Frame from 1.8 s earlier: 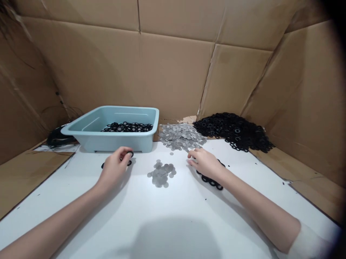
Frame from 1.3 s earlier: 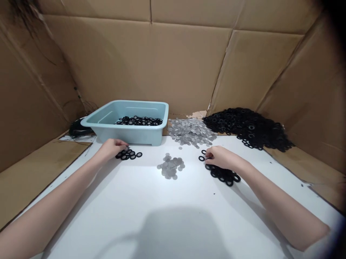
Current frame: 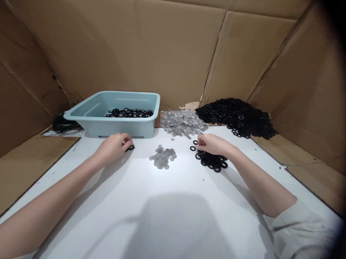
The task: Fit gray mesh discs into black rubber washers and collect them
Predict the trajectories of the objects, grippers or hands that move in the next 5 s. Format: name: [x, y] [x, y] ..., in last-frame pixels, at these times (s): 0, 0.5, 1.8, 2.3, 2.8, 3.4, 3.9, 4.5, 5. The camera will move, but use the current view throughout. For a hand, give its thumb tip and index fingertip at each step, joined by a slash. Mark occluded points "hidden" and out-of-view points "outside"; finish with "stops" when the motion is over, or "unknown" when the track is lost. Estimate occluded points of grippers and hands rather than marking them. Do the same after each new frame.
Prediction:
black rubber washer: hidden [196, 143] [165, 166] [165, 169] [166, 167] [166, 172] [166, 170] [166, 172] [167, 172]
left hand: [132, 144]/[131, 146] [151, 157]/[153, 159] [163, 165]/[161, 162] [165, 170]/[160, 174] [166, 168]/[159, 174] [167, 166]/[162, 176] [165, 173]/[158, 176] [167, 168]/[161, 176] [168, 168]/[164, 176]
right hand: [201, 147]/[201, 147] [198, 144]/[200, 144] [165, 170]/[165, 170] [163, 175]/[168, 173] [166, 168]/[169, 168] [165, 172]/[169, 174] stops

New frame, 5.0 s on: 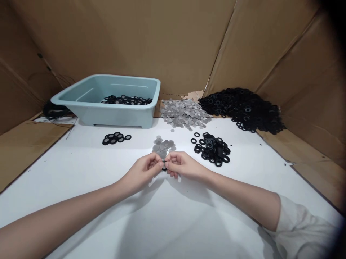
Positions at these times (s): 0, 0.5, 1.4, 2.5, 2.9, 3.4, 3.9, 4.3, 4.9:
left hand: [165, 161]/[160, 169] [163, 164]/[157, 169] [165, 166]/[158, 171] [163, 163]/[156, 170] [165, 162]/[156, 170] [164, 161]/[162, 167] [163, 164]/[162, 168] [162, 168]/[160, 172] [161, 168]/[160, 173]
right hand: [162, 165]/[167, 166] [163, 165]/[167, 166] [163, 167]/[168, 170] [163, 162]/[167, 165] [164, 162]/[166, 164] [163, 166]/[161, 159] [163, 165]/[159, 161] [164, 168]/[158, 163] [163, 168]/[156, 166]

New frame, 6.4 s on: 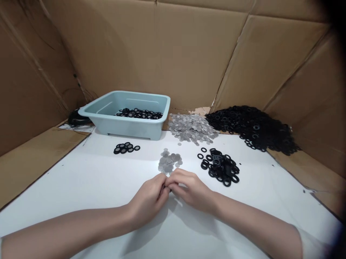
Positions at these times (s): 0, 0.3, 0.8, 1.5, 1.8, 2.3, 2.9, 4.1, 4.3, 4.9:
black rubber washer: [167, 186] [166, 182] [169, 189] [169, 191] [156, 156] [125, 143] hidden hidden hidden hidden
gray mesh disc: [167, 181] [166, 182] [162, 173] [157, 161] [156, 156] hidden hidden hidden hidden hidden
black rubber washer: hidden hidden hidden hidden hidden hidden hidden [189, 150] [186, 149] [180, 152]
left hand: [168, 186]/[166, 193] [166, 182]/[165, 189] [168, 186]/[165, 193] [168, 188]/[166, 194] [156, 158]/[155, 161] [127, 142]/[128, 142] [163, 165]/[164, 160] [164, 158]/[166, 160] [164, 159]/[164, 161] [163, 156]/[166, 156]
right hand: [172, 185]/[166, 189] [171, 184]/[166, 182] [173, 185]/[163, 190] [172, 185]/[164, 192] [189, 157]/[187, 159] [210, 164]/[209, 164] [208, 159]/[208, 163] [191, 150]/[191, 156] [188, 150]/[189, 155] [184, 152]/[183, 157]

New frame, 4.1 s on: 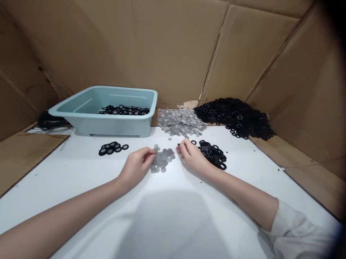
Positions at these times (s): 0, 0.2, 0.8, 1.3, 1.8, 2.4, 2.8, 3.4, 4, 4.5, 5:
black rubber washer: [179, 145] [176, 144] [170, 147] [171, 154] [161, 170] [160, 174] [160, 172] [160, 177] [161, 179] stops
gray mesh disc: hidden hidden [154, 151] [156, 169] [159, 172] [160, 176] [159, 175] [159, 177] [161, 180] stops
left hand: [154, 156]/[156, 157] [154, 156]/[154, 158] [153, 154]/[156, 153] [155, 169]/[155, 168] [157, 173]/[156, 174] [160, 176]/[156, 181] [156, 176]/[150, 180] [158, 170]/[155, 182] [163, 178]/[155, 184] [162, 174]/[157, 183] [164, 177]/[157, 184]
right hand: [181, 145]/[181, 151] [178, 145]/[179, 150] [174, 148]/[173, 152] [172, 151]/[171, 158] [162, 170]/[163, 175] [160, 179]/[161, 179] [160, 175]/[162, 175] [160, 180]/[162, 178] [163, 178]/[166, 182] stops

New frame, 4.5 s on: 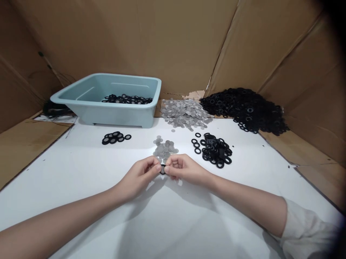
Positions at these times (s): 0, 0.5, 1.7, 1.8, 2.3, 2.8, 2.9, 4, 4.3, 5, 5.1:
black rubber washer: [163, 169] [164, 171] [164, 171] [164, 170] [164, 167] [163, 167] [163, 168] [160, 165] [161, 169] [162, 173] [163, 178]
left hand: [163, 165]/[158, 173] [165, 168]/[158, 174] [164, 169]/[156, 177] [163, 168]/[156, 176] [162, 162]/[155, 174] [163, 168]/[154, 175] [163, 168]/[154, 175] [163, 164]/[159, 170] [163, 168]/[160, 172] [160, 175]/[158, 179] [160, 176]/[158, 180]
right hand: [163, 169]/[168, 172] [162, 170]/[166, 173] [163, 170]/[168, 173] [163, 168]/[168, 172] [163, 168]/[168, 170] [163, 166]/[169, 171] [162, 167]/[169, 172] [164, 165]/[160, 162] [163, 168]/[156, 166] [165, 172]/[155, 174] [166, 173]/[154, 176]

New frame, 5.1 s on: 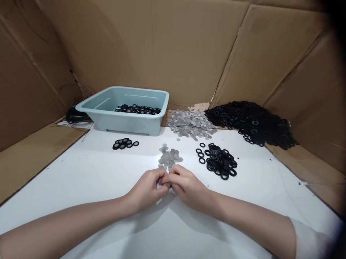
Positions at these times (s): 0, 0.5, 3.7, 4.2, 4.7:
black rubber washer: [169, 184] [167, 176] hidden hidden hidden
right hand: [172, 179]/[161, 182] [172, 178]/[163, 178] [199, 159]/[197, 164] [199, 161]/[196, 165] [196, 161]/[194, 164]

